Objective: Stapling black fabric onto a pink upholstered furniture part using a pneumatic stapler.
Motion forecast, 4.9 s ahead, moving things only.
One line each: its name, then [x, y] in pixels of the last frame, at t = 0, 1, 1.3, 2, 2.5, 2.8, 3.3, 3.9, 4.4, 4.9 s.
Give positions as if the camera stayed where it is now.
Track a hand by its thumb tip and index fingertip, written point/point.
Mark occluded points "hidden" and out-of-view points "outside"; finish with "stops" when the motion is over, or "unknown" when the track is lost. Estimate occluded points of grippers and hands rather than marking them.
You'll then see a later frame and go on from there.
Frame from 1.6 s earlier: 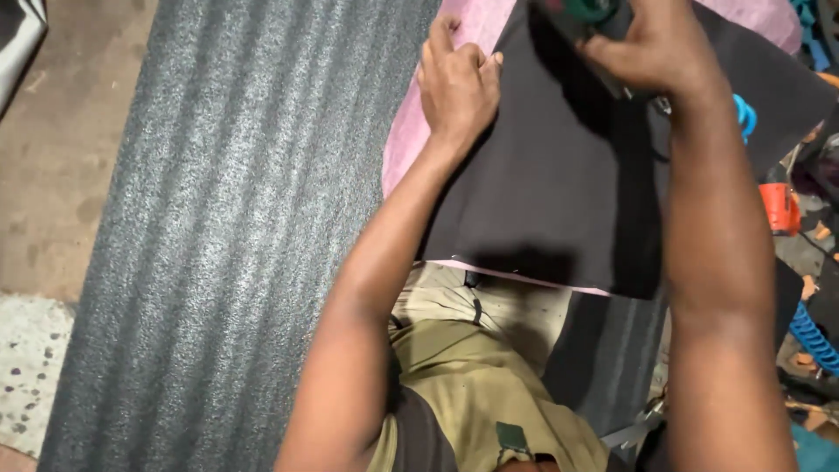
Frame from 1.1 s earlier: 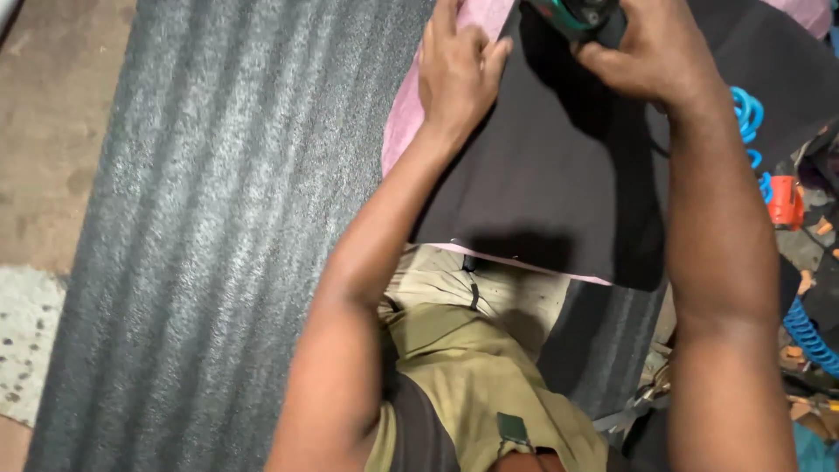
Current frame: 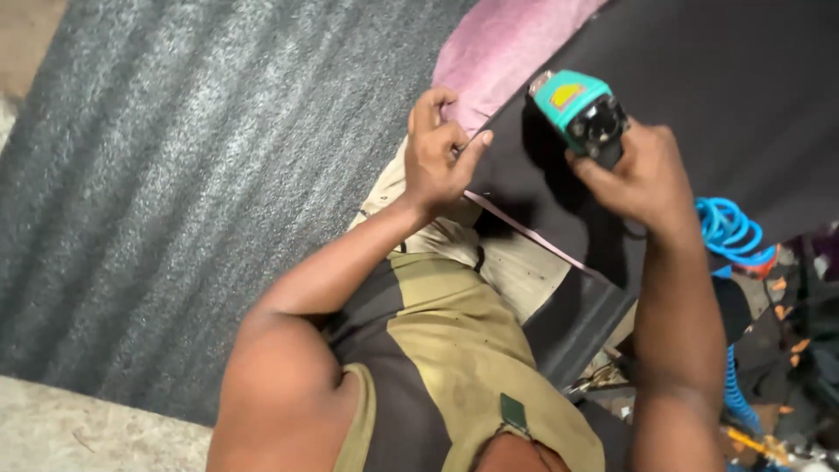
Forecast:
teal pneumatic stapler: [582, 115] [528, 140] [538, 140] [565, 318] [581, 298] [576, 300] [652, 294] [495, 198] [467, 189] [565, 236]
pink upholstered cushion: [655, 105] [621, 104] [613, 115] [603, 150] [592, 140] [589, 144] [580, 141] [577, 122] [573, 111] [591, 134]
black fabric sheet: [682, 111] [647, 114] [647, 126] [613, 155] [602, 149] [598, 149] [590, 150] [598, 128] [595, 116] [604, 148]
left hand: [491, 139]/[463, 147] [462, 148]/[445, 159] [460, 146]/[444, 153] [471, 130]/[451, 133] [455, 122]/[451, 116] [464, 123]/[453, 121] [457, 132]/[447, 126] [468, 148]/[454, 116] [477, 147]/[453, 122] [441, 125]/[440, 118]
right hand: [577, 158]/[581, 131] [538, 179]/[544, 152] [548, 181]/[560, 156] [546, 322]/[556, 329] [558, 307]/[571, 308] [556, 310]/[566, 312] [626, 316]/[645, 304] [548, 241]/[527, 185] [521, 225]/[513, 178] [588, 298]/[587, 236]

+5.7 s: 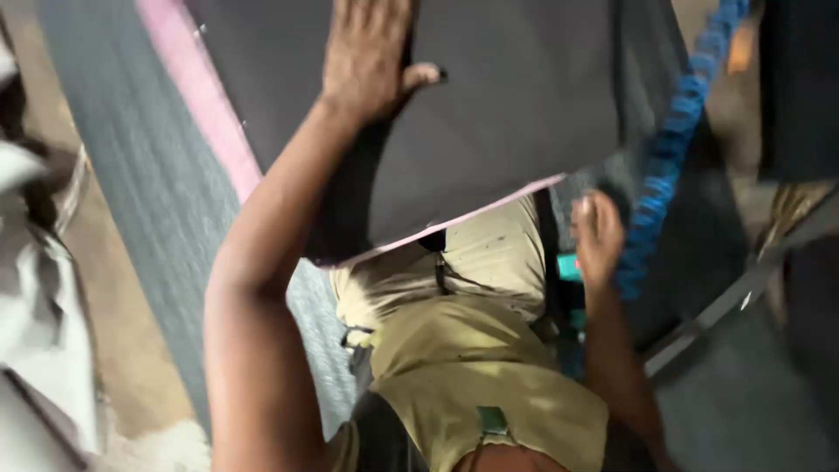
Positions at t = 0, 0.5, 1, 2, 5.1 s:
teal pneumatic stapler: [569, 278] [569, 278] [569, 278] [569, 278] [694, 103]
pink upholstered cushion: [419, 98] [391, 71] [406, 72] [402, 78] hidden
black fabric sheet: [439, 111] [413, 92] [428, 89] [424, 102] hidden
right hand: [577, 208]/[582, 197] [582, 206]/[584, 204] [654, 170]/[714, 150] outside [673, 152]/[673, 154]

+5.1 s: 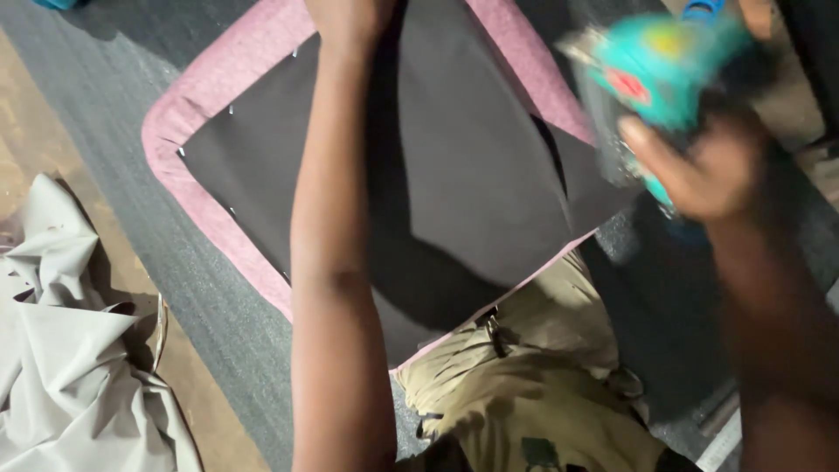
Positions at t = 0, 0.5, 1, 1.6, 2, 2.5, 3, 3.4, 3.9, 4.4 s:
teal pneumatic stapler: [655, 85] [480, 9] [643, 107] [740, 253] stops
pink upholstered cushion: hidden hidden hidden [404, 163] [415, 178] [416, 170] [442, 181] [439, 173] [425, 193] [437, 184]
black fabric sheet: hidden hidden hidden [413, 176] [418, 196] [398, 173] [422, 190] [414, 180] [407, 196] [423, 193]
right hand: [663, 136]/[671, 134] outside [617, 158]/[643, 143] [621, 148]/[593, 141] [641, 197]/[611, 184] [656, 209]/[658, 207] [622, 230]/[641, 200] [578, 232]/[590, 206] [576, 220]/[586, 200] [606, 205]/[618, 210]

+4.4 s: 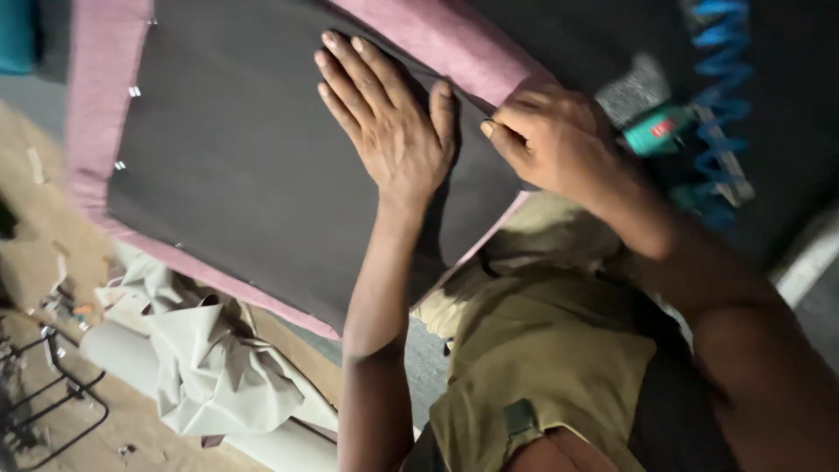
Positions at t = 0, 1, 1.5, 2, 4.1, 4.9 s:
teal pneumatic stapler: [666, 139] [822, 73] [718, 17] [455, 51] outside [629, 96]
pink upholstered cushion: [302, 138] [283, 150] [273, 182] [272, 174] [259, 168] [279, 126]
black fabric sheet: [288, 151] [283, 161] [276, 193] [282, 182] [257, 180] [273, 139]
left hand: [448, 78]/[355, 39] [478, 75]/[411, 34] [475, 94]/[409, 65] [476, 111]/[428, 76] [376, 52]/[346, 25] [470, 119]/[470, 103]
right hand: [502, 120]/[517, 123] [745, 133]/[801, 73] [697, 43]/[702, 26] [480, 46]/[472, 18] outside [492, 148]/[502, 131]

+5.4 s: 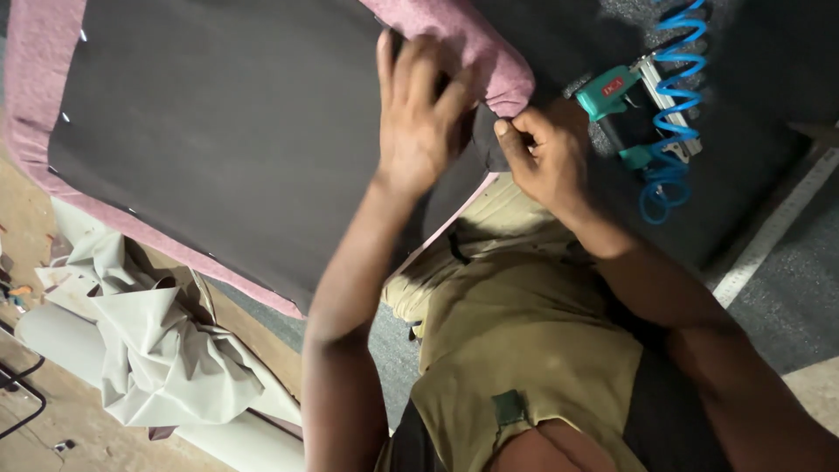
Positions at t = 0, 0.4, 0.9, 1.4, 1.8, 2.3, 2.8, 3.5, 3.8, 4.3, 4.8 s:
teal pneumatic stapler: [623, 105] [612, 102] [629, 63] [536, 110] [541, 121] [618, 88] [680, 103] stops
pink upholstered cushion: [256, 118] [259, 125] [243, 143] [249, 148] [256, 149] [271, 129] [296, 104] [290, 107] [291, 107] [299, 105] [301, 114]
black fabric sheet: [249, 131] [253, 138] [245, 155] [251, 159] [258, 160] [258, 134] [282, 108] [270, 110] [272, 110] [285, 109] [288, 117]
left hand: [478, 114]/[484, 86] [525, 143]/[470, 95] [501, 130]/[467, 90] [501, 137]/[481, 105] [501, 141]/[478, 103] [496, 133]/[505, 100] [487, 143]/[503, 129] [495, 146]/[506, 130] [503, 141]/[514, 128] [531, 127]/[531, 115] [536, 126]/[530, 112]
right hand: [498, 128]/[513, 137] [587, 107]/[583, 110] [612, 113]/[634, 80] [592, 112]/[550, 73] [586, 126]/[565, 86] [601, 134]/[629, 81] [522, 121]/[526, 114] [525, 116]/[534, 104] [533, 151]/[526, 139] [527, 158]/[530, 136] [536, 153]/[543, 131]

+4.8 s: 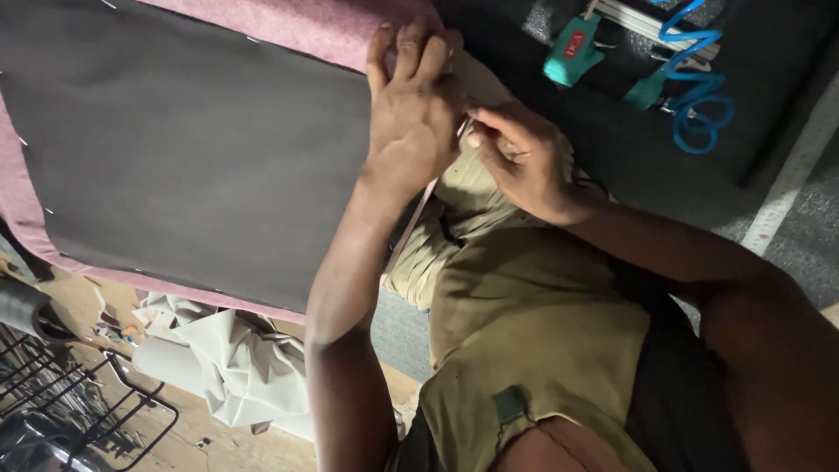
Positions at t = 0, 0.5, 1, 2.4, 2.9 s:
teal pneumatic stapler: [599, 58] [599, 58] [599, 58] [509, 157] [500, 152]
pink upholstered cushion: [216, 151] [231, 148] [220, 143] [251, 183] [256, 185]
black fabric sheet: [203, 157] [212, 152] [213, 151] [253, 193] [258, 195]
left hand: [466, 109]/[456, 96] [461, 112]/[467, 95] [479, 135]/[482, 101] [468, 187]/[464, 153] [474, 186]/[471, 164]
right hand: [475, 136]/[478, 111] [468, 129]/[473, 127] [483, 128]/[478, 119] [535, 162]/[530, 123] [541, 165]/[530, 113]

